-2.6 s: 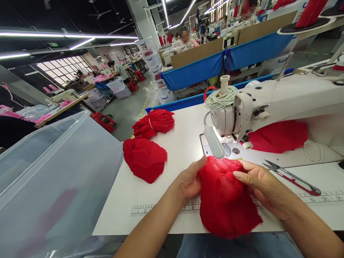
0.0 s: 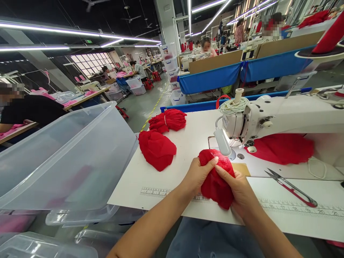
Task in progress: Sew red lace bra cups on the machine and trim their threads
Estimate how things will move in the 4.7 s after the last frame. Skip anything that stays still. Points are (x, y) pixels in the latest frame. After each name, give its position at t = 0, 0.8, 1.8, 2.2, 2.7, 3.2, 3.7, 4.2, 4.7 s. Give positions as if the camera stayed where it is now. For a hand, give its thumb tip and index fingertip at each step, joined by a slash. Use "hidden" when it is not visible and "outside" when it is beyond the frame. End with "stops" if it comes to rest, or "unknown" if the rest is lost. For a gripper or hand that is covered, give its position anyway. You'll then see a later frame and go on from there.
red lace bra cup pieces: (218, 179) (208, 171) (216, 169) (213, 173) (216, 177) (213, 174) (215, 174) (214, 165) (214, 164)
left hand: (222, 157)/(219, 163) (206, 141)/(203, 148) (222, 149)/(220, 158) (212, 145)/(206, 154) (217, 160)/(223, 161) (222, 161)/(221, 160) (221, 156)/(220, 163) (214, 147)/(213, 151) (217, 149)/(214, 154)
right hand: (217, 165)/(214, 168) (207, 175)/(212, 185) (219, 159)/(221, 172) (213, 172)/(211, 171) (220, 169)/(226, 176) (215, 167)/(217, 176) (217, 166)/(218, 174) (229, 163)/(221, 159) (214, 159)/(214, 156)

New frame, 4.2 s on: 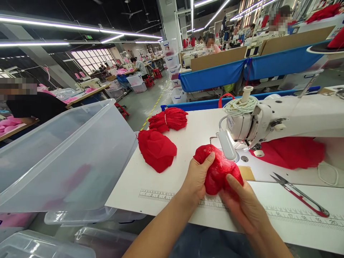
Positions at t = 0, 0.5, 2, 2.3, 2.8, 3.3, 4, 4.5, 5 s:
red lace bra cup pieces: (217, 170) (217, 168) (227, 172) (222, 167) (219, 165) (216, 168) (217, 168) (222, 167) (220, 168)
left hand: (218, 151)/(216, 154) (222, 153)/(217, 157) (217, 149)/(217, 150) (221, 153)/(220, 151) (219, 152)/(217, 154) (214, 150)/(210, 154) (204, 149)/(205, 150) (224, 163)/(221, 153) (227, 159)/(222, 156)
right hand: (235, 168)/(225, 163) (217, 163)/(217, 160) (247, 166)/(232, 159) (222, 162)/(223, 158) (217, 156)/(217, 151) (215, 165)/(210, 163) (230, 177)/(229, 189) (234, 165)/(233, 174) (230, 167)/(229, 178)

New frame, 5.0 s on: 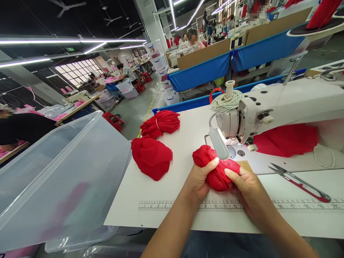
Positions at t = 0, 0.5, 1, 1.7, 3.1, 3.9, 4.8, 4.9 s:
red lace bra cup pieces: (216, 170) (212, 166) (209, 165) (206, 162) (220, 175) (219, 181) stops
red-handled thread snips: (300, 183) (300, 183) (300, 183) (300, 183) (300, 183) (300, 183) (248, 186) (245, 185)
left hand: (221, 160)/(217, 156) (212, 153)/(206, 152) (210, 152)/(208, 155) (219, 159)/(211, 159) (219, 184)/(228, 182) (222, 165)/(223, 172) stops
right hand: (225, 167)/(227, 178) (219, 167)/(219, 176) (225, 169)/(223, 178) (234, 166)/(229, 166) (235, 172)/(235, 180) (243, 178)/(241, 171) (243, 187)/(246, 182) (242, 186)/(246, 181)

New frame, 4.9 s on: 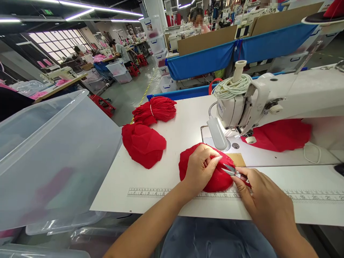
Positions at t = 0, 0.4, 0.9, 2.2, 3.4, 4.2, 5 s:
red lace bra cup pieces: (211, 171) (211, 171) (217, 175) (220, 179) (233, 200) (227, 192) (227, 193)
red-handled thread snips: (240, 176) (236, 171) (258, 174) (293, 185) (297, 178) stops
left hand: (218, 156)/(220, 162) (220, 156)/(220, 162) (231, 173)/(228, 182) (223, 158)/(223, 173) (229, 176)/(212, 171) (223, 153)/(218, 162) (229, 163)/(228, 164)
right hand: (236, 177)/(239, 172) (236, 171)/(236, 170) (252, 173)/(250, 170) (284, 189)/(283, 181) (233, 168)/(227, 161) (239, 159)/(234, 163) (235, 160)/(230, 162)

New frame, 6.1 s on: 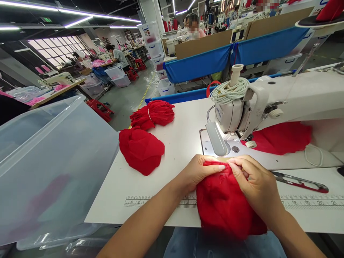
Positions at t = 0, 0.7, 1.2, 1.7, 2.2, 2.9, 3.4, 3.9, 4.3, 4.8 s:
red-handled thread snips: (299, 182) (299, 182) (294, 182) (274, 188) (239, 176) (244, 175) (242, 177) (241, 176) (240, 175) (237, 174)
left hand: (230, 169)/(231, 171) (230, 169)/(233, 172) (229, 166)/(224, 173) (229, 165)/(224, 172) (231, 166)/(231, 173) (231, 165)/(233, 171) (232, 166)/(231, 173) (233, 165)/(231, 174) (232, 166)/(234, 168) (230, 167)/(230, 174)
right hand: (234, 164)/(228, 167) (234, 165)/(229, 164) (281, 179)/(282, 172) (257, 186)/(249, 177) (241, 182)/(238, 164) (244, 182)/(240, 169) (241, 183)/(238, 168) (242, 180)/(237, 170) (241, 179)/(236, 167) (238, 179)/(234, 168)

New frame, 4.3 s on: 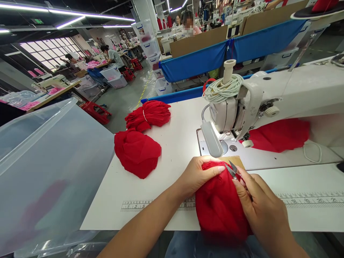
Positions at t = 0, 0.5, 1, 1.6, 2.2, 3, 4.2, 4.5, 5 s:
red lace bra cup pieces: (221, 202) (220, 203) (226, 203) (225, 205) (227, 204) (221, 193) (219, 195) (221, 204) (228, 202)
red-handled thread snips: (238, 176) (235, 175) (250, 167) (246, 176) (248, 177) (235, 215) (237, 243) (249, 186) (252, 175)
left hand: (229, 167)/(231, 169) (227, 168)/(227, 176) (227, 171)/(226, 178) (230, 173)/(228, 181) (232, 172)/(229, 179) (222, 167)/(219, 170) (221, 164)/(209, 168) (216, 170)/(213, 173) (224, 165)/(221, 172)
right hand: (238, 181)/(233, 168) (236, 181)/(231, 168) (247, 173)/(242, 166) (230, 169)/(231, 173) (240, 177)/(234, 171) (228, 208)/(224, 206) (232, 213)/(237, 219) (231, 176)/(227, 174) (236, 170)/(237, 180)

